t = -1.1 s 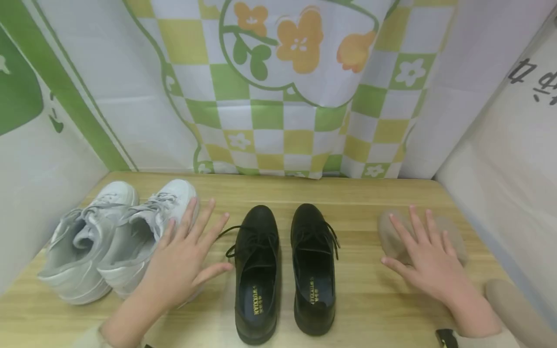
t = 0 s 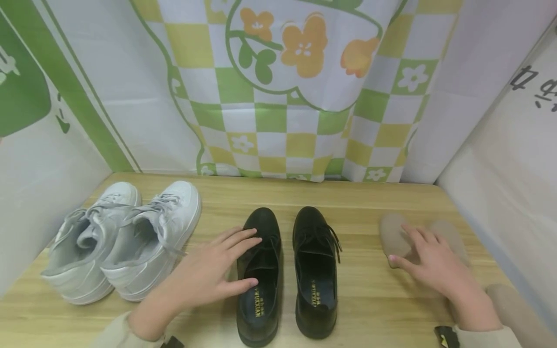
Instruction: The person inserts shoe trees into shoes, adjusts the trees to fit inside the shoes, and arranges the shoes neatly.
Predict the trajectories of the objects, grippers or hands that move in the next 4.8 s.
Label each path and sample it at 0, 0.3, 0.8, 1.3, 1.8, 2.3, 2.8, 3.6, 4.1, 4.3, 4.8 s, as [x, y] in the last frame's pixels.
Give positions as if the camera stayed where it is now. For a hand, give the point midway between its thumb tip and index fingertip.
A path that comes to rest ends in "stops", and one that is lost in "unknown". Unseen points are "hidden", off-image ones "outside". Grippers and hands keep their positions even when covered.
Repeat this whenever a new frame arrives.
beige shoe tree: [393, 235] [393, 235] [393, 235] [393, 235] [396, 237] [397, 237] [394, 237] [387, 232] [382, 227] [379, 227] [370, 229]
right hand: [384, 238] [385, 239] [389, 241] [390, 240] [392, 239] [393, 240] [391, 238] [385, 234] [379, 230] [376, 229] [367, 232]

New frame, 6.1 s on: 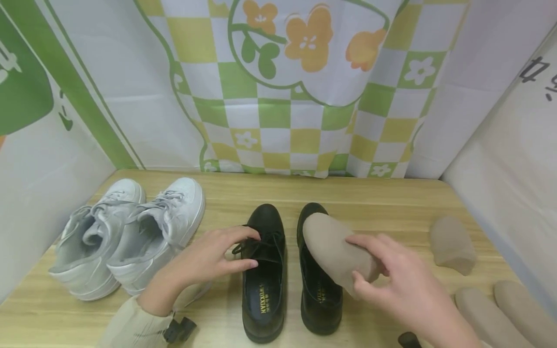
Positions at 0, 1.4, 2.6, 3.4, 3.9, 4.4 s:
beige shoe tree: [339, 250] [291, 302] [276, 298] [264, 296] [262, 292] [262, 284]
right hand: [340, 254] [295, 301] [271, 291] [259, 286] [260, 281] [260, 271]

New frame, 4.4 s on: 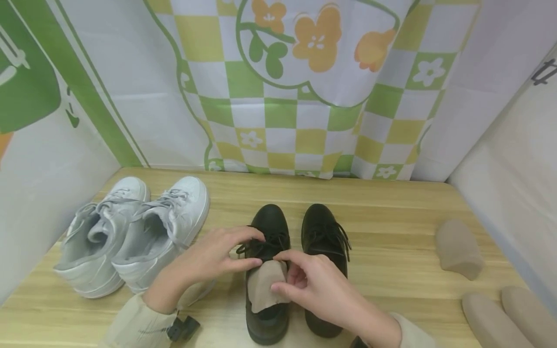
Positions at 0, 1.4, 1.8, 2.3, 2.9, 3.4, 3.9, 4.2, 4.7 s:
beige shoe tree: [266, 285] [266, 282] [267, 281] [266, 279] [266, 276] [266, 274] stops
right hand: [265, 272] [268, 256] [269, 256] [271, 253] [270, 250] [268, 250] stops

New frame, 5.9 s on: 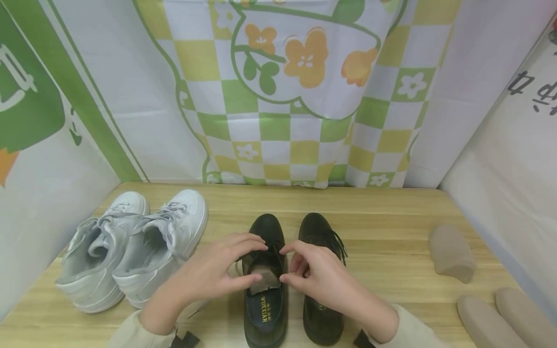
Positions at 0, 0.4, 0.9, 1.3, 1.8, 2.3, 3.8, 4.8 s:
left hand: [258, 260] [268, 268] [283, 275] [294, 281] [301, 285] [297, 288] stops
right hand: [272, 264] [281, 259] [304, 243] [322, 231] [351, 212] [378, 203] [435, 227] [441, 244]

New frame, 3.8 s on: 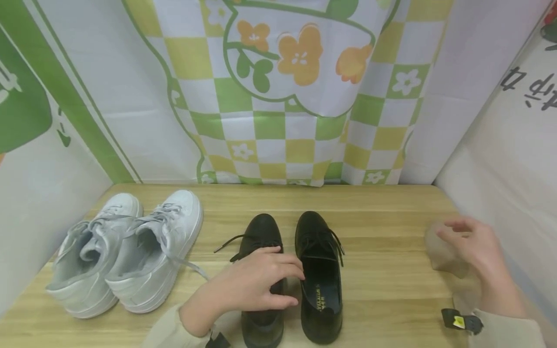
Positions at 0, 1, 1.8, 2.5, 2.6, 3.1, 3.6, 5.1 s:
beige shoe tree: [443, 248] [442, 244] [441, 245] [442, 240] [442, 240] [436, 234] [431, 226] [384, 245]
right hand: [430, 224] [436, 240] [436, 244] [442, 239] [442, 238] [438, 232] [429, 227] [382, 255]

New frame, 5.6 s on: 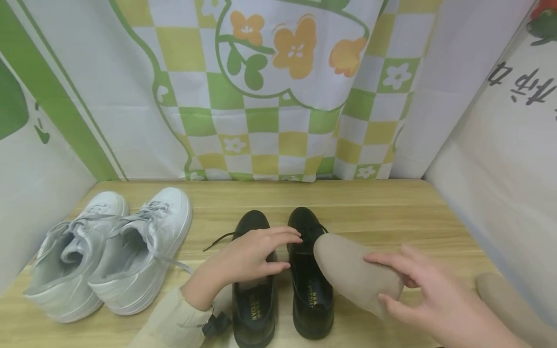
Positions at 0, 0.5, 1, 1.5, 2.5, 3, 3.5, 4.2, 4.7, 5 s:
beige shoe tree: [356, 274] [347, 295] [332, 290] [319, 283] [312, 274] [311, 274] [311, 272] stops
right hand: [360, 277] [346, 291] [330, 282] [314, 274] [310, 262] stops

